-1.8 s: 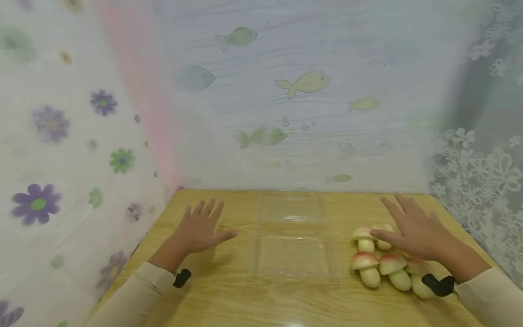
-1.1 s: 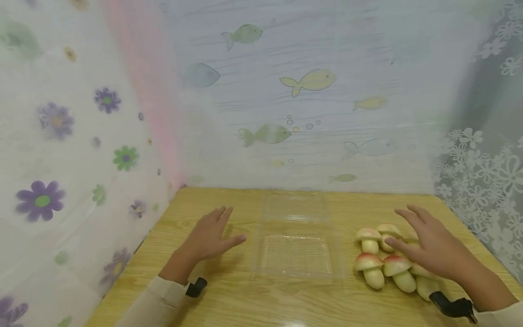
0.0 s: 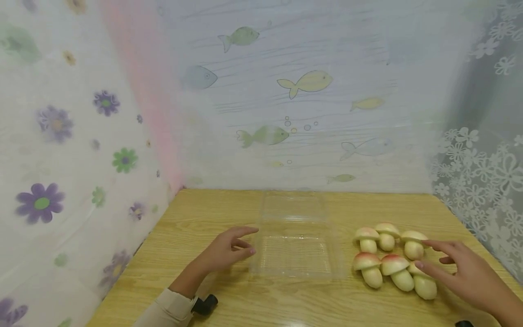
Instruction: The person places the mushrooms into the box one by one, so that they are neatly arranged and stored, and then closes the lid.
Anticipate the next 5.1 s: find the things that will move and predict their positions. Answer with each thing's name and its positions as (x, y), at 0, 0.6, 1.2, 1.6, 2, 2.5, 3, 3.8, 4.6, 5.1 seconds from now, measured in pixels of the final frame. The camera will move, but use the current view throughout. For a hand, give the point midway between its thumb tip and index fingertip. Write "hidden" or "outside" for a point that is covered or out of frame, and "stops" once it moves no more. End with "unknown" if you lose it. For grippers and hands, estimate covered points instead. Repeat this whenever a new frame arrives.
cream mushroom with red-tipped cap: (423, 279) (423, 279) (424, 279) (425, 278) (426, 278) (429, 275) (434, 269) (404, 248) (375, 239) (352, 230)
right hand: (418, 250) (414, 259) (413, 264) (414, 264) (415, 264) (418, 262) (424, 255) (393, 238) (367, 229) (344, 224)

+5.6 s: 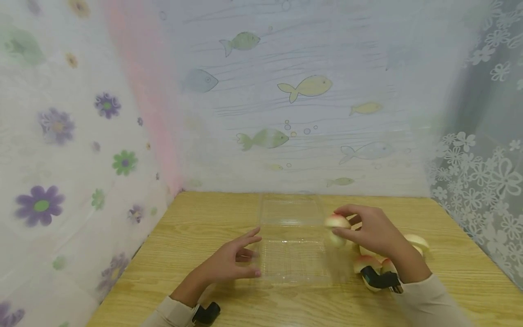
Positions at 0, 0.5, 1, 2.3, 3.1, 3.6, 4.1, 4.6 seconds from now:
cream mushroom with red-tipped cap: (337, 229) (323, 226) (306, 223) (282, 232) (278, 244) (278, 245) (274, 244) (273, 243)
right hand: (330, 222) (317, 220) (302, 218) (278, 229) (275, 238) stops

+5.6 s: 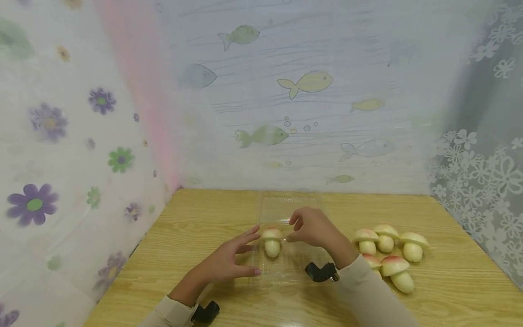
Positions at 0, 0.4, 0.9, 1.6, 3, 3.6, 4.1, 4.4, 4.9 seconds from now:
cream mushroom with red-tipped cap: (398, 272) (398, 272) (398, 272) (398, 272) (398, 272) (399, 274) (400, 271) (400, 270) (400, 261)
right hand: (285, 233) (296, 232) (310, 230) (345, 236) (388, 254) (388, 261) (390, 258) (391, 257) (391, 249)

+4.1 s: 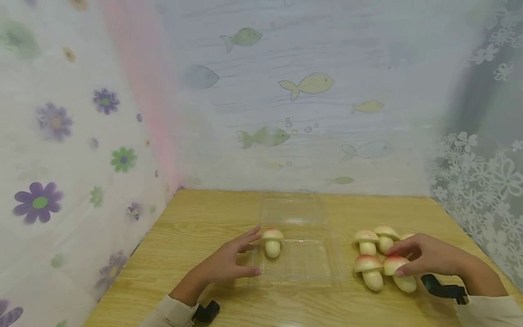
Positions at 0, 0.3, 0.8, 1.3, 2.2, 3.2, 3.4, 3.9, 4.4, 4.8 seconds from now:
cream mushroom with red-tipped cap: (400, 272) (400, 271) (400, 262) (381, 246) (344, 229) (309, 227) (305, 228) (301, 235) (296, 238) (296, 240)
right hand: (390, 260) (391, 258) (391, 250) (373, 235) (338, 223) (304, 221) (301, 223) (298, 228) (295, 232) (295, 234)

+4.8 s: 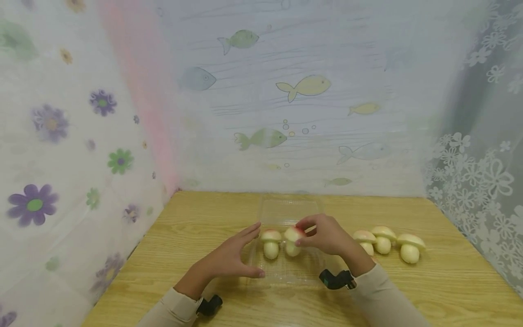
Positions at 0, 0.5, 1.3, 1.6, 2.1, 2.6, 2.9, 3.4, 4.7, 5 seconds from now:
right hand: (293, 235) (292, 236) (294, 236) (295, 237) (295, 237) (295, 237) (295, 237) (296, 237) (311, 230) (321, 232)

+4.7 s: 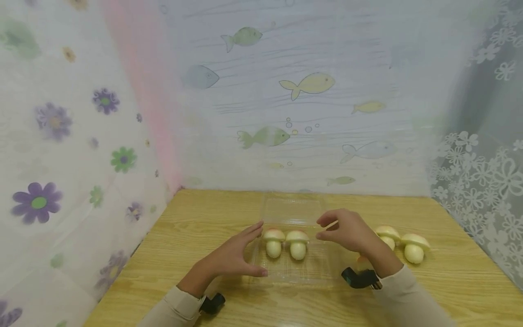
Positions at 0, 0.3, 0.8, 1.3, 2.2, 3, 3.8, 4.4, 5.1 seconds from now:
cream mushroom with red-tipped cap: hidden (371, 268) (371, 268) (371, 268) (370, 270) (371, 271) (369, 267) (362, 259) (358, 246)
right hand: (314, 230) (324, 232) (342, 237) (352, 244) (358, 255) (360, 258) (359, 256) (352, 245) (350, 240)

